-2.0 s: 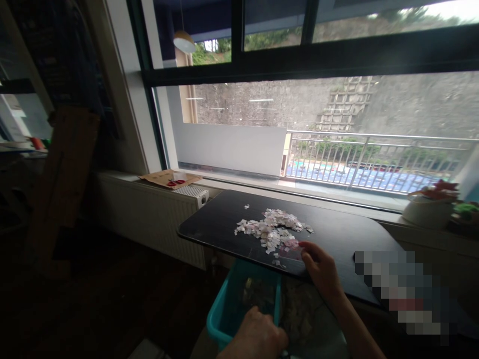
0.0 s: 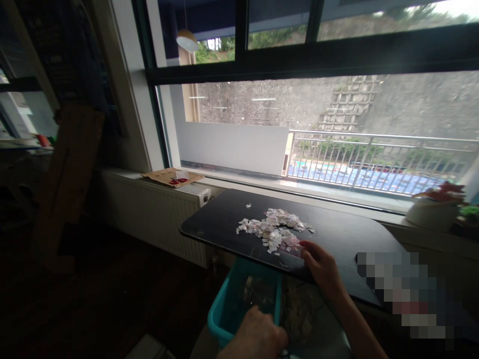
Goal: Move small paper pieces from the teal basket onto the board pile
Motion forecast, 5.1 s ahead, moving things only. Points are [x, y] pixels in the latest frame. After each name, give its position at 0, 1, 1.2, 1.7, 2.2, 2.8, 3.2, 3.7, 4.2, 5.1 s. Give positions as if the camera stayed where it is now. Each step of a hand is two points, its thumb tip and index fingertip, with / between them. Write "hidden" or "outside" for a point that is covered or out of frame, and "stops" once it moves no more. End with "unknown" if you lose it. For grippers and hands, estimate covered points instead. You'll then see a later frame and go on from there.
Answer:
teal plastic basket: [247, 303] [246, 303] [246, 303] [244, 301] [236, 297] stops
clear pink plastic scraper: [295, 250] [301, 250] [298, 253] [295, 250] [293, 254] [301, 255] [299, 260] [285, 246] [294, 246] [294, 249]
left hand: [276, 355]/[275, 354] [275, 355]/[273, 355] [274, 352]/[273, 354] outside/[272, 354] [262, 353]/[263, 348] stops
right hand: [301, 250]/[296, 245] [310, 249]/[306, 244] [308, 251]/[303, 247] [303, 252]/[298, 247] [304, 254]/[297, 250] [312, 254]/[307, 251] [312, 257]/[306, 256] [296, 246]/[291, 242] [303, 246]/[299, 242] [305, 250]/[300, 247]

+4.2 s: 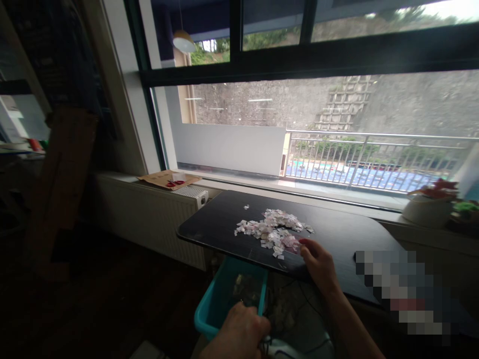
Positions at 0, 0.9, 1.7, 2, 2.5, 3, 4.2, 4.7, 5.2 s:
clear pink plastic scraper: [293, 246] [293, 250] [297, 251] [296, 253] [292, 249] [292, 253] [293, 254] [298, 259] [300, 259]
left hand: [260, 353]/[261, 351] [260, 354]/[263, 351] [259, 356]/[263, 352] [260, 356]/[264, 351] [258, 355]/[263, 350] [260, 354]/[263, 350] [260, 354]/[263, 350] [257, 351]/[257, 351] [254, 342]/[251, 345]
right hand: [302, 246]/[298, 242] [304, 251]/[298, 247] [307, 250]/[302, 247] [306, 250]/[300, 248] [302, 249]/[298, 245] [304, 252]/[299, 249] [306, 252]/[300, 250] [309, 255]/[304, 254] [312, 255]/[306, 254]

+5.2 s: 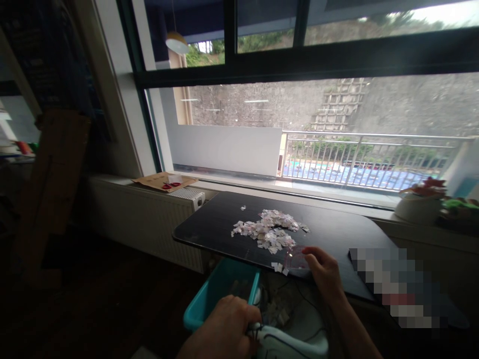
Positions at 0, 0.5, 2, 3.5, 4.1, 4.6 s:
teal plastic basket: [224, 294] [224, 294] [225, 296] [225, 297] [235, 299] [238, 300]
clear pink plastic scraper: [296, 258] [291, 260] [293, 250] [292, 252] [285, 252] [291, 261]
left hand: [250, 342]/[247, 345] [251, 343]/[250, 346] [252, 347]/[251, 348] [250, 348]/[252, 347] outside/[267, 354] [277, 356]/[275, 355]
right hand: [307, 254]/[302, 254] [303, 257]/[297, 254] [303, 248]/[299, 245] [301, 251]/[297, 247] [297, 252]/[292, 248] [299, 262]/[295, 258]

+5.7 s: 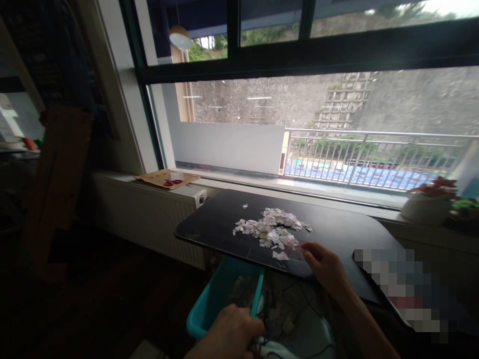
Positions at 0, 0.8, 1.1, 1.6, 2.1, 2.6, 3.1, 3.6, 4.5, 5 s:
clear pink plastic scraper: [296, 253] [290, 251] [290, 252] [277, 255] [279, 252] [283, 251] [280, 247] [266, 255] [302, 252] [299, 259]
left hand: [255, 358]/[258, 353] outside/[259, 351] outside/[267, 353] outside/[270, 351] outside/[271, 354] outside/[269, 356] outside/[272, 354] outside/[271, 355] outside/[268, 357] outside/[270, 358]
right hand: [303, 249]/[299, 247] [300, 251]/[296, 249] [300, 254]/[295, 250] [286, 253]/[283, 251] [286, 252]/[282, 249] [292, 249]/[288, 246] [289, 246]/[284, 243] [277, 253]/[272, 251] [311, 254]/[307, 251] [308, 256]/[304, 255]

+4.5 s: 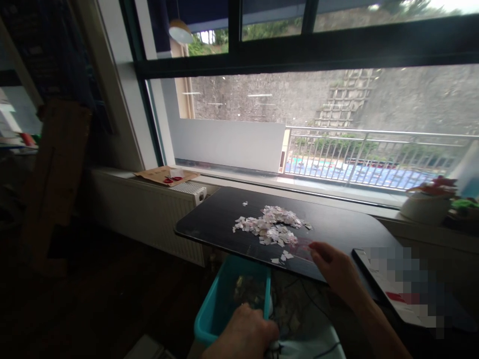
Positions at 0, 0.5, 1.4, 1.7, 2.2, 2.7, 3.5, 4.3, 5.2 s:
teal plastic basket: [235, 298] [234, 299] [224, 288] [223, 289] stops
clear pink plastic scraper: [302, 250] [299, 257] [302, 261] [299, 263] [297, 260] [295, 261] [294, 247] [297, 257] [301, 259]
left hand: outside/[267, 353] outside/[269, 355] [258, 351]/[255, 340] [256, 347]/[252, 340] [257, 346]/[254, 339] stops
right hand: [311, 253]/[307, 249] [308, 255]/[304, 253] [312, 261]/[306, 260] [308, 262]/[303, 260] [310, 262]/[303, 259] [307, 263]/[301, 260] [305, 250]/[300, 247] [308, 257]/[302, 256] [313, 263]/[306, 260]

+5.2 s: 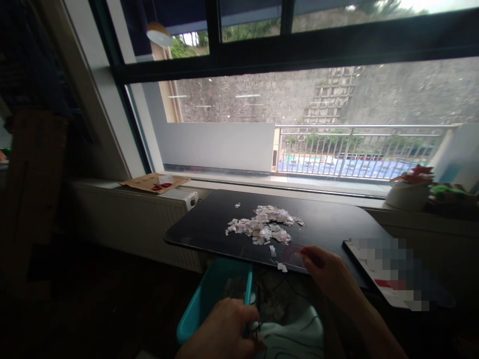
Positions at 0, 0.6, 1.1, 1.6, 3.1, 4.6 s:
clear pink plastic scraper: [294, 256] [290, 260] [291, 250] [285, 252] [277, 251] [291, 249]
right hand: [306, 259]/[300, 257] [300, 259]/[295, 257] [300, 250]/[296, 247] [292, 252]/[288, 251] [285, 251]/[282, 250] [300, 249]/[295, 247]

